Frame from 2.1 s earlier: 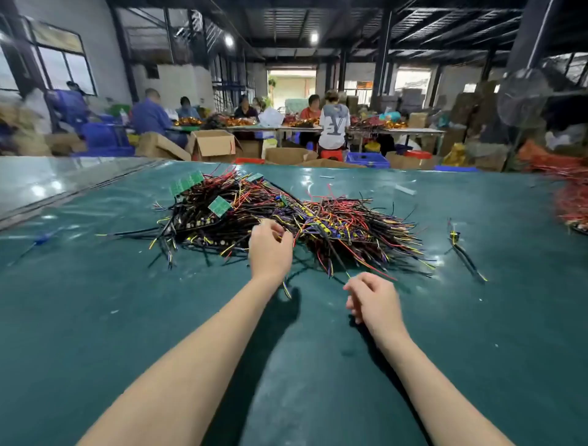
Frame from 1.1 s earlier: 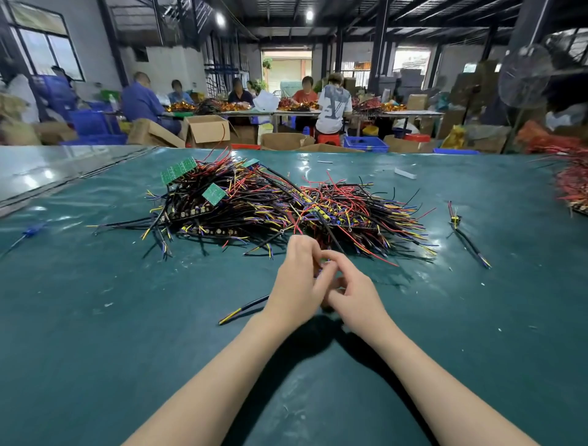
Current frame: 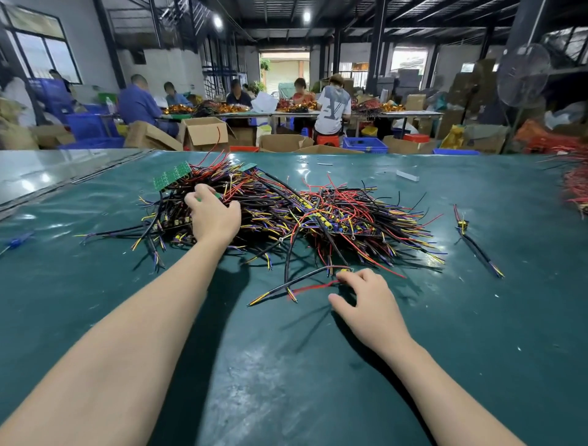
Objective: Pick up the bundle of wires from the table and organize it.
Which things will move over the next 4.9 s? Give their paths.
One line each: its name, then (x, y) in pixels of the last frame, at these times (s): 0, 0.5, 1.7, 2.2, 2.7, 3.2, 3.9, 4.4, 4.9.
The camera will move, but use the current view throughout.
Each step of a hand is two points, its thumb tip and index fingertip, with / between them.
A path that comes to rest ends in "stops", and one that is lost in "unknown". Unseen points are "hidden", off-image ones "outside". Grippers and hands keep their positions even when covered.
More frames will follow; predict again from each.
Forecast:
small circuit board with black cable and red leads: (252, 169) (262, 175) (348, 280) (337, 278) (348, 268) (375, 238) (353, 285) (346, 290) (362, 276)
small circuit board with black cable and red leads: (244, 168) (254, 172) (323, 277) (314, 274) (330, 269) (358, 241) (340, 282) (335, 289) (295, 266)
small circuit board with black cable and red leads: (338, 271) (330, 274) (312, 267) stops
left hand: (231, 203)/(212, 195) (262, 175)/(245, 157) (335, 271)/(338, 268) unknown
right hand: (329, 288)/(333, 264) (332, 285)/(331, 262) (347, 262)/(349, 275) (336, 270)/(336, 287) (348, 264)/(349, 283) (374, 212)/(372, 248) (352, 284)/(348, 280) (346, 287)/(339, 280) (361, 267)/(360, 262)

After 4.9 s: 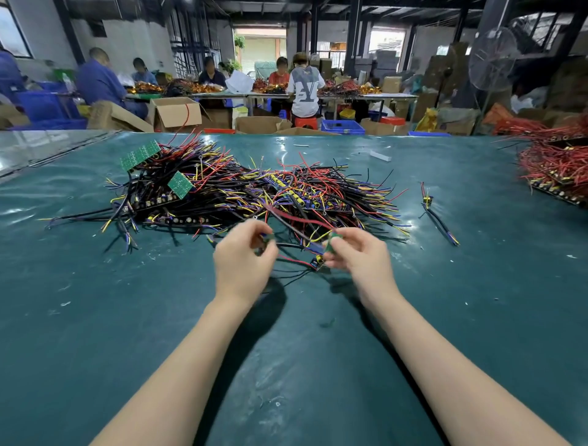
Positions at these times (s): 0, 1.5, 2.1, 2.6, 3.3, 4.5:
small circuit board with black cable and red leads: (329, 245) (313, 262) (312, 265) (315, 266) (316, 267) (310, 263)
small circuit board with black cable and red leads: (266, 239) (248, 243) stops
left hand: (270, 243)/(271, 235) (324, 271)/(322, 265) (324, 261)/(316, 266) (326, 260)/(316, 268) (326, 274)/(314, 277) (310, 247)/(315, 271)
right hand: (331, 239)/(329, 234) (317, 251)/(319, 251) (315, 257)/(310, 258) (316, 251)/(321, 253) (368, 233)/(382, 234) (318, 248)/(319, 250)

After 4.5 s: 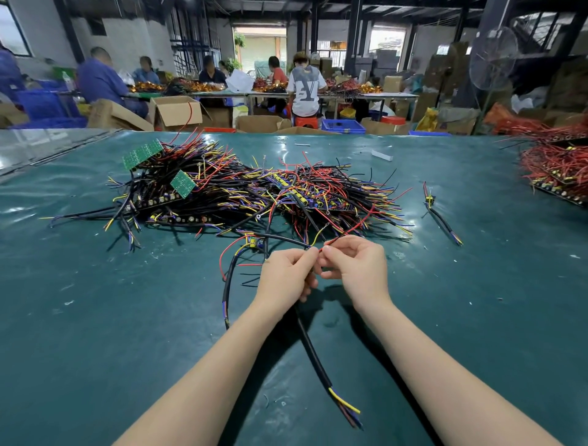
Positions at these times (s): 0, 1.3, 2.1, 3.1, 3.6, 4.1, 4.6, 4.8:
small circuit board with black cable and red leads: (314, 262) (316, 268) (318, 261) (305, 265) (282, 245) (294, 244) (292, 243) (280, 237)
left hand: (314, 247)/(319, 270) (321, 256)/(323, 280) (318, 256)/(330, 271) (309, 247)/(314, 254) (274, 233)/(286, 229) (299, 247)/(291, 234) (305, 245)/(290, 234) (294, 236)/(280, 229)
right hand: (322, 247)/(323, 250) (386, 222)/(383, 227) (319, 252)/(327, 248) (384, 225)/(384, 229) (298, 251)/(299, 265) (303, 255)/(301, 266) (300, 258)/(308, 271) (298, 249)/(297, 273)

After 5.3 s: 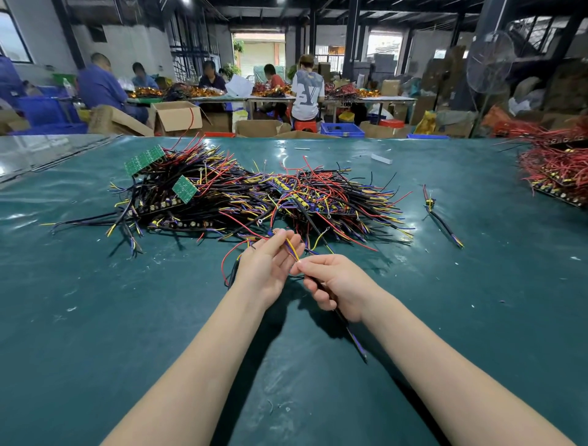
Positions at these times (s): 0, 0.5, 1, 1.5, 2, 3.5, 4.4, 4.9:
small circuit board with black cable and red leads: (283, 239) (273, 238) (264, 259) (243, 258) (231, 262) (321, 275) (327, 283) (322, 282)
left hand: (284, 230)/(288, 234) (274, 225)/(275, 226) (247, 225)/(249, 231) (220, 229)/(219, 238) (214, 233)/(211, 241) (319, 266)/(322, 271) (334, 278)/(333, 288) (329, 275)/(339, 282)
right hand: (295, 262)/(292, 274) (305, 265)/(297, 273) (289, 277)/(289, 296) (283, 280)/(294, 304) (261, 300)/(286, 325) (337, 240)/(342, 246) (380, 230)/(386, 237) (393, 227)/(396, 234)

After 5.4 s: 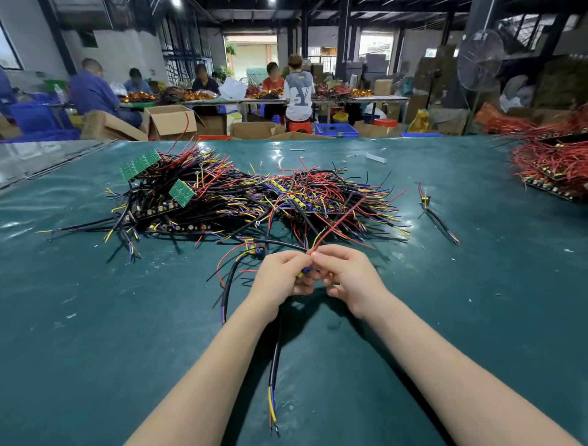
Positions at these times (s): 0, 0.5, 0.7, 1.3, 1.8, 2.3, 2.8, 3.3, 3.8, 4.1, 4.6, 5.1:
small circuit board with black cable and red leads: (306, 271) (319, 282) (321, 287) (283, 254) (289, 245) (292, 247) (265, 238) (228, 231) (228, 239) (242, 230) (232, 219) (309, 252)
left hand: (312, 259)/(319, 267) (332, 275)/(336, 284) (327, 279)/(336, 290) (279, 234)/(286, 238) (281, 221)/(300, 227) (292, 230)/(303, 241) (276, 238)/(270, 237) (239, 228)/(233, 228) (236, 235)/(231, 235) (240, 220)/(235, 219) (230, 206)/(238, 207) (311, 259)/(322, 267)
right hand: (308, 257)/(308, 256) (350, 235)/(356, 236) (367, 235)/(376, 231) (295, 264)/(300, 281) (303, 253)/(306, 272) (307, 248)/(315, 274) (296, 260)/(298, 281) (297, 256)/(323, 286) (292, 259)/(322, 286) (317, 258)/(340, 288) (337, 251)/(334, 266) (315, 246)/(313, 250)

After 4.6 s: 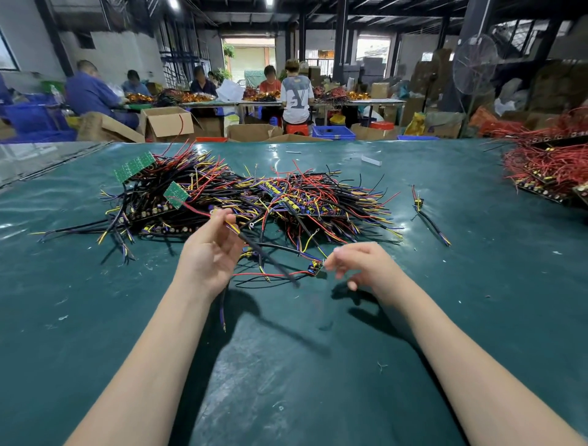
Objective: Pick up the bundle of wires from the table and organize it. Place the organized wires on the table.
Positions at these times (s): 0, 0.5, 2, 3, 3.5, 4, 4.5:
small circuit board with black cable and red leads: (225, 221) (300, 254) (321, 293) (248, 219) (419, 208) (412, 205) (413, 205)
left hand: (223, 208)/(231, 209) (303, 261)/(314, 268) (327, 277)/(327, 304) (242, 220)/(249, 214) (264, 234)/(267, 228) (276, 244)/(278, 234) (266, 275)/(270, 275)
right hand: (329, 253)/(326, 268) (308, 248)/(305, 251) (374, 241)/(379, 245) (312, 250)/(310, 258) (430, 238)/(430, 237) (417, 230)/(413, 214) (315, 264)/(305, 258)

